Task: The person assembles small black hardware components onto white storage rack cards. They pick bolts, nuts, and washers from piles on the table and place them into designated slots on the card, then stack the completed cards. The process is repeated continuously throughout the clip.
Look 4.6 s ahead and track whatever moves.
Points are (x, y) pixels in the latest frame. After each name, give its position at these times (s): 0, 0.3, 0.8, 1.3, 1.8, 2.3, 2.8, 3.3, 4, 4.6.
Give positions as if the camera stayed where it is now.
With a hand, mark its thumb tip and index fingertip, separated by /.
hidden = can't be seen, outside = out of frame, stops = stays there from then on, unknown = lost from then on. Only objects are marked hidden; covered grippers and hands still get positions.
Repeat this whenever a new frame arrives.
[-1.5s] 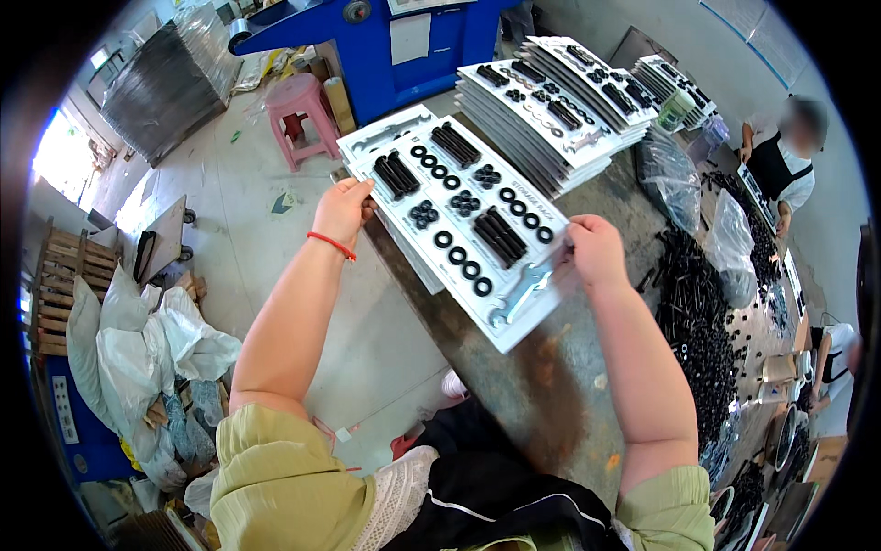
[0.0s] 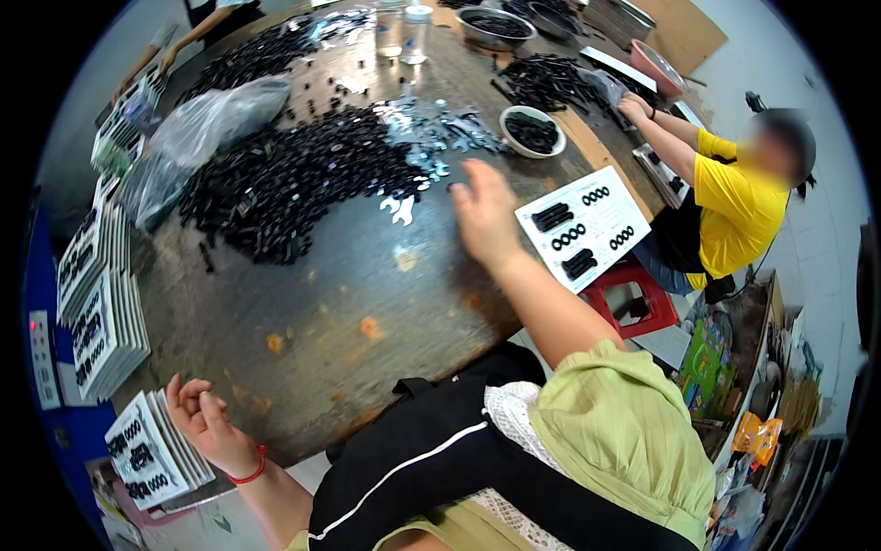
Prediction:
white storage rack card: (582, 227) (574, 242) (525, 264) (416, 327) (386, 346) stops
bunch of black bolts: hidden hidden hidden hidden hidden (221, 257) (232, 341) (248, 373) (335, 364) (402, 322)
bunch of black bolts: hidden hidden hidden hidden hidden hidden (264, 324) (217, 311) (314, 259) (418, 333)
left hand: (201, 393)/(177, 374) (303, 309)/(285, 279) (413, 309)/(401, 277) (273, 349)/(253, 335) (221, 233)/(222, 208) (221, 274)/(214, 274) (235, 350)/(230, 354) (252, 383)/(243, 375) (326, 384)/(318, 380) (408, 352)/(384, 328)
right hand: (455, 189)/(468, 167) (633, 194)/(643, 195) (615, 222)/(612, 218) (509, 300)/(505, 278) (502, 272)/(502, 254) (504, 265)/(502, 258) (280, 312)/(269, 305) (230, 314)/(224, 316) (330, 270)/(335, 268) (438, 329)/(434, 311)

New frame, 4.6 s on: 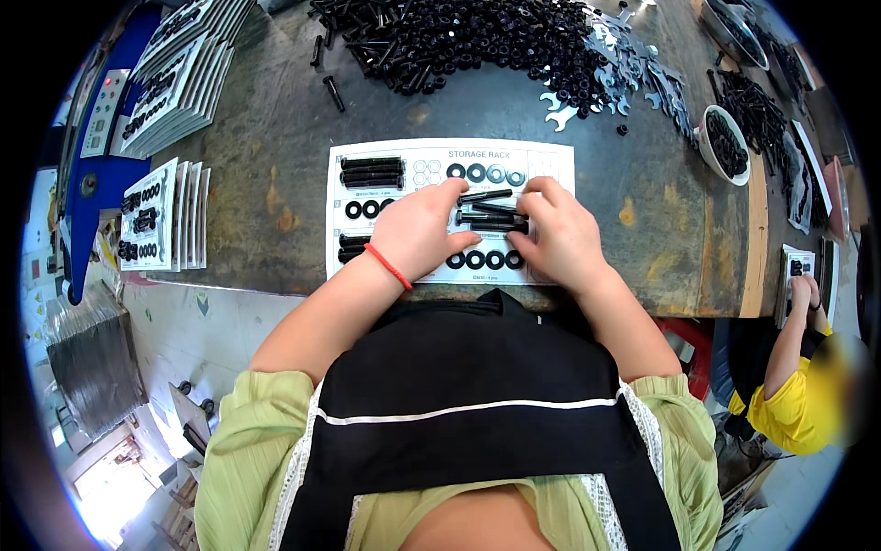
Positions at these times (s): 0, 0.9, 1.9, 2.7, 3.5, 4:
small silver wrench: hidden (614, 87) (536, 192) (534, 184) stops
silver wrench: hidden hidden hidden hidden (589, 156) (539, 239)
left hand: (471, 234)/(461, 195) (337, 177)/(325, 149) (292, 183)/(283, 174) stops
right hand: (517, 231)/(525, 208) (602, 93)/(617, 94) (551, 169)/(562, 165) (585, 141)/(594, 143) (598, 145)/(593, 152) (535, 259)/(555, 259)

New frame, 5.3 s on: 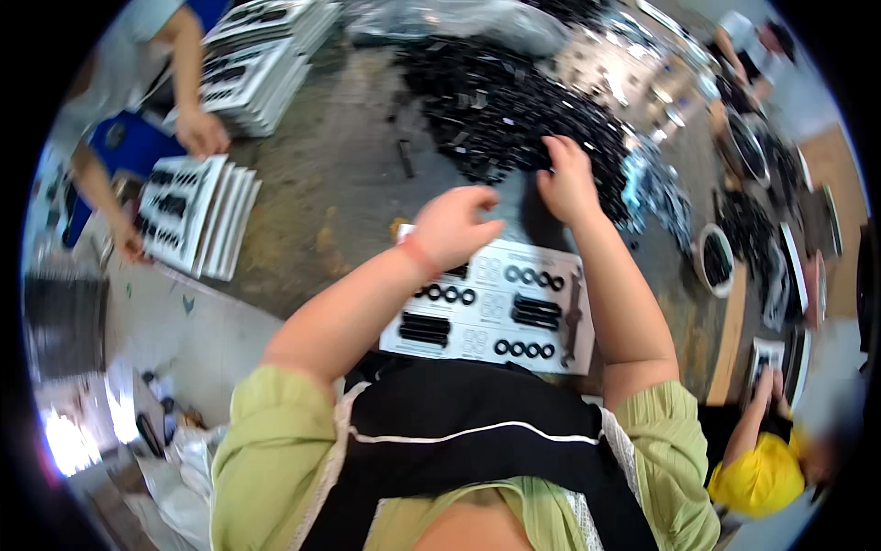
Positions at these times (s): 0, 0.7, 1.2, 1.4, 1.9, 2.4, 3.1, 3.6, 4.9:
bunch of black nuts: hidden (529, 210) (528, 210) (524, 212) (522, 225) (526, 216) (520, 217) (507, 255) (475, 339)
left hand: (495, 228)/(493, 203) (506, 224)/(504, 198) (499, 217)/(497, 202) (498, 217)/(495, 202) (510, 210)/(498, 207) (504, 229)/(494, 204) (496, 223)/(498, 205) (482, 276)/(477, 253) (515, 210)/(508, 199)
right hand: (546, 168)/(547, 139) (548, 227)/(554, 210) (554, 217)/(559, 208) (550, 221)/(554, 211) (527, 246)/(531, 235) (552, 224)/(553, 208) (540, 241)/(541, 221) (526, 258)/(539, 238) (539, 209)/(539, 199)

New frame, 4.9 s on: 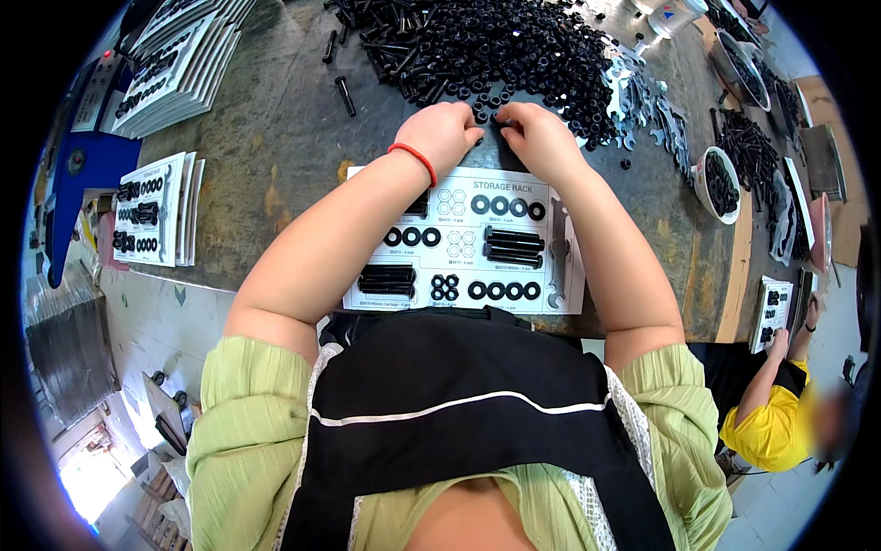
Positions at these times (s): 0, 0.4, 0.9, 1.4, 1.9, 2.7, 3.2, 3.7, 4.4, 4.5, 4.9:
white storage rack card: (464, 241) (464, 241) (464, 241) (464, 241) (464, 241) (464, 241) (464, 241) (464, 241) (461, 247) (457, 251) (403, 239)
bunch of black nuts: (490, 118) (496, 136) (496, 150) (463, 245) stops
bunch of black nuts: hidden hidden hidden hidden (493, 113) (498, 102) (508, 137) (456, 205) (450, 214) stops
left hand: (476, 136)/(467, 126) (477, 148)/(478, 124) (476, 167)/(463, 145) (447, 255)/(456, 224) (482, 123)/(470, 118) (484, 118)/(481, 96) (486, 159)/(471, 146) (437, 213)/(438, 191) (362, 323)/(349, 289) (358, 323)/(344, 293) (341, 333)/(332, 322)
right hand: (505, 132)/(504, 121) (516, 160)/(514, 136) (504, 164)/(511, 140) (475, 261)/(476, 236) (496, 130)/(501, 118) (508, 117)/(502, 91) (509, 149)/(513, 126) (469, 221)/(474, 206) (566, 266)/(583, 232) (582, 265)/(590, 233) (544, 289)/(542, 259)

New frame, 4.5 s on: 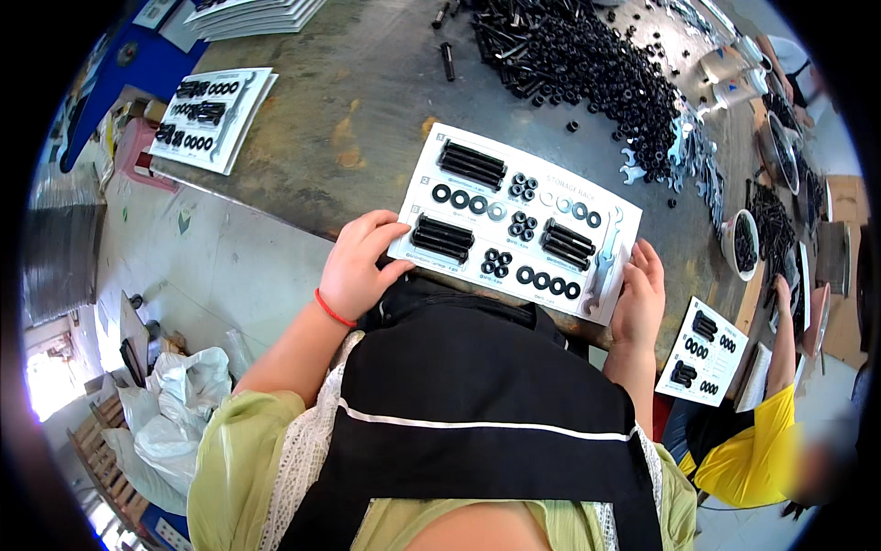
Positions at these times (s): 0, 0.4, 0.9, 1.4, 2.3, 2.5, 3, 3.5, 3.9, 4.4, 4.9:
white storage rack card: (518, 223) (465, 199) (371, 216) (316, 199) (342, 206) (328, 200) (251, 156) (214, 138) (208, 103) stops
white storage rack card: (702, 353) (702, 353) (702, 353) (702, 353) (702, 353) (702, 353) (702, 353) (702, 353) (702, 353) (702, 353) (688, 324)
left hand: (403, 263)/(403, 225) (384, 267)/(375, 254) (376, 324)/(387, 317) (234, 246)/(242, 254) (285, 287)/(295, 268) (261, 278)/(271, 257) (175, 208)/(180, 197) (156, 171)/(164, 166) (157, 175)/(163, 176) (332, 98)/(332, 71) (620, 147)/(639, 121)
right hand: (629, 265)/(638, 241) (597, 274)/(595, 250) (468, 326)/(458, 299) (398, 132)/(399, 115) (415, 115)/(419, 117) (423, 106)/(424, 109) (336, 74)/(336, 80) (268, 82)/(272, 88) (288, 75)/(286, 69) (672, 178)/(689, 169) (749, 351)/(748, 353)

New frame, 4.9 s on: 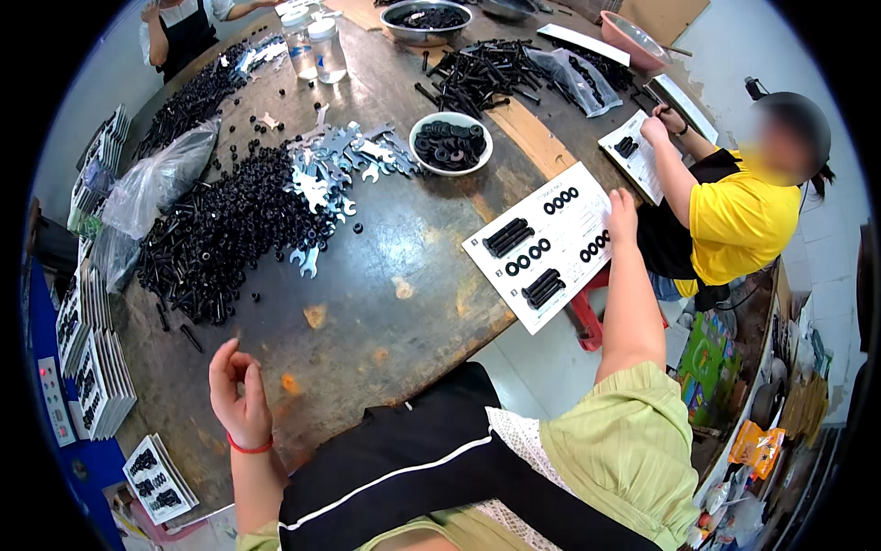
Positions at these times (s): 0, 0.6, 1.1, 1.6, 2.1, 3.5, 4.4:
white storage rack card: (546, 245) (428, 325) (327, 382) (324, 389) stops
bunch of black bolts: hidden hidden (183, 373) (186, 351) (163, 340) (324, 372) (326, 366)
bunch of black bolts: hidden hidden hidden (183, 300) (179, 271) (344, 372) (334, 377)
left hand: (250, 367)/(234, 340) (344, 409)/(314, 370) (255, 456)/(236, 438) (198, 350)/(197, 354) (178, 338)/(173, 344) (330, 395)/(313, 373) (206, 417)/(192, 412)
right hand: (613, 191)/(618, 189) (521, 286)/(524, 273) (386, 362)/(386, 339) (188, 321)/(188, 318) (180, 285)/(185, 276) (349, 382)/(336, 356) (341, 193)/(357, 189)

